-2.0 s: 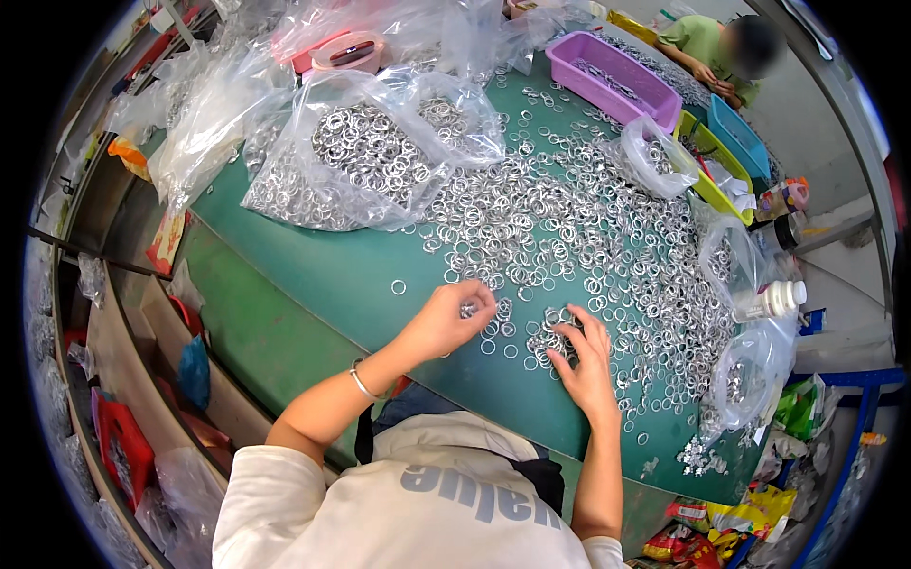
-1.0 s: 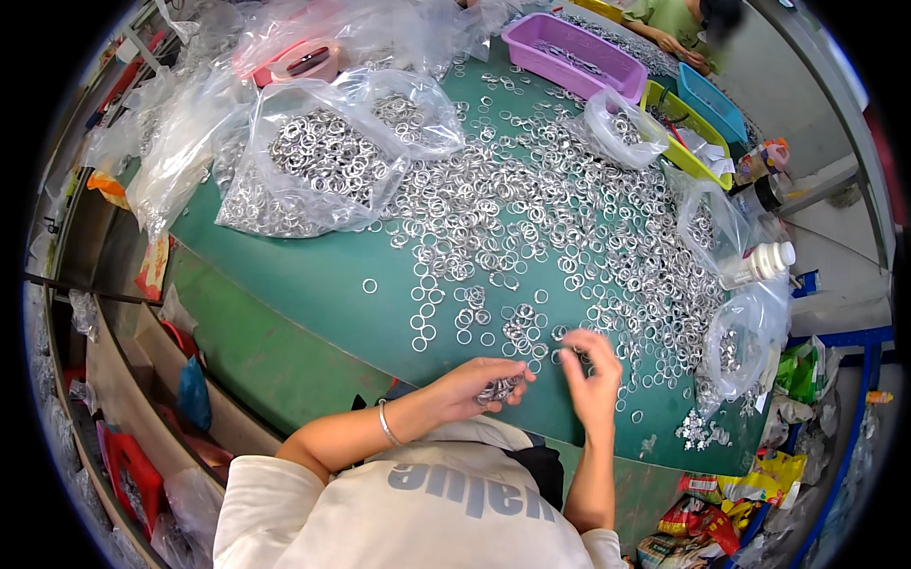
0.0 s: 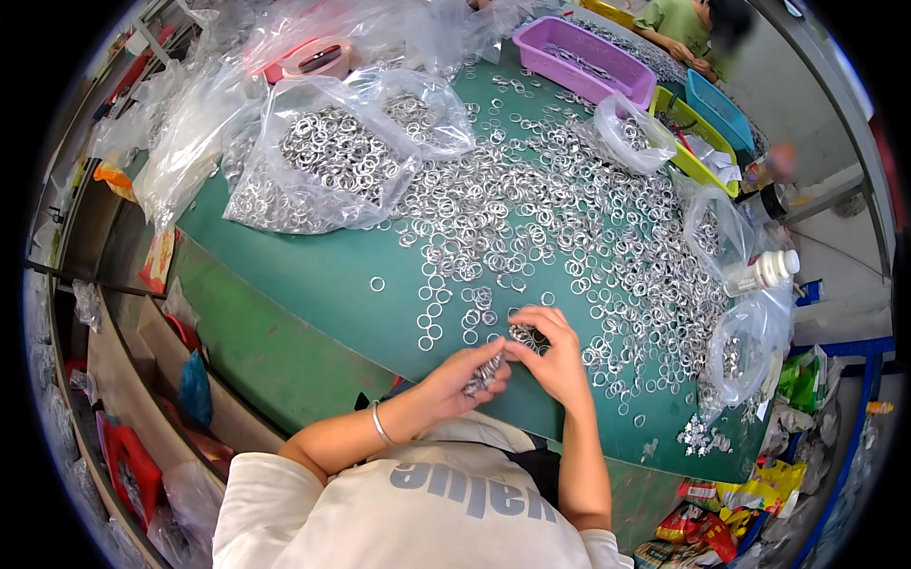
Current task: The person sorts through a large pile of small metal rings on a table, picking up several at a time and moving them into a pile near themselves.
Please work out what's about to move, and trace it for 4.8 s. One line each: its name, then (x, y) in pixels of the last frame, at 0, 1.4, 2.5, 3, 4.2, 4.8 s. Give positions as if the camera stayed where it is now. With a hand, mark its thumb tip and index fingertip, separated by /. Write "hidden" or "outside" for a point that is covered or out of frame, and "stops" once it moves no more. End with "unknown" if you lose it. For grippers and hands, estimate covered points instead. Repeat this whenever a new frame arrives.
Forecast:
handful of silver metal rings: (484, 376) (468, 406) hidden hidden (458, 259) (450, 336)
left hand: (496, 339)/(514, 358) (495, 379)/(517, 382) (441, 264)/(444, 253) (452, 274)/(454, 269) (477, 263)/(479, 257) (472, 317)/(481, 320)
right hand: (511, 346)/(511, 330) (507, 334)/(508, 322) (504, 314)/(505, 295) (483, 283)/(480, 250) (544, 261)/(556, 237) (549, 328)/(548, 314)

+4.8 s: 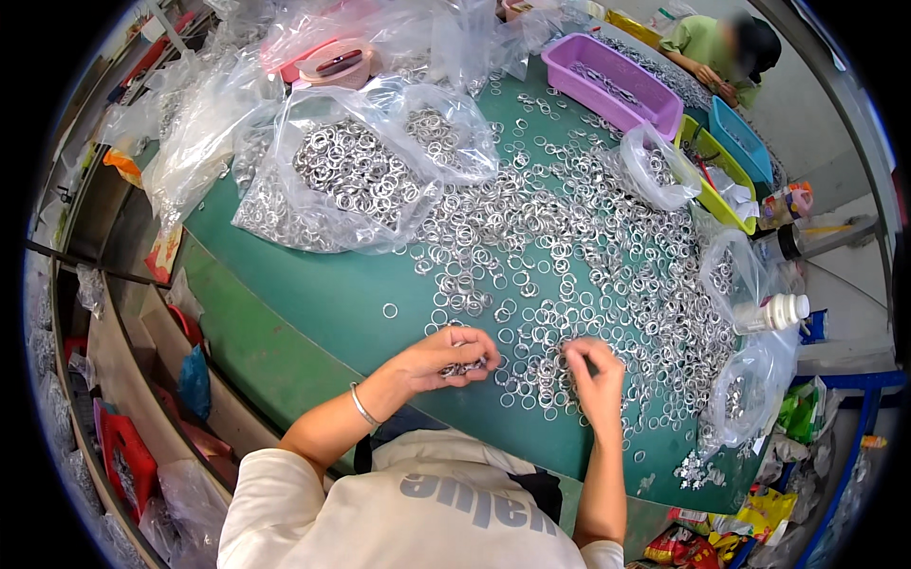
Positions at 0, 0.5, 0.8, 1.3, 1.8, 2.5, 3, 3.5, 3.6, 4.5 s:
handful of silver metal rings: (461, 368) (462, 376) (476, 380) (478, 395) (494, 420) (495, 425) (488, 424) stops
left hand: (484, 351)/(493, 354) (489, 347)/(498, 362) (501, 352)/(515, 361) (503, 366)/(519, 378) (514, 388)/(522, 411) (509, 382)/(519, 419) (507, 394)/(512, 414) (521, 412)/(523, 417) (520, 410)/(522, 413) (517, 402)/(523, 410)
right hand: (559, 362)/(559, 348) (540, 354)/(549, 347) (529, 298)/(535, 287) (562, 371)/(565, 368) (577, 380)/(593, 363) (572, 367)/(605, 344) (555, 425)/(559, 408) (580, 359)/(587, 352) (588, 362)/(590, 358) (639, 384)/(632, 371)

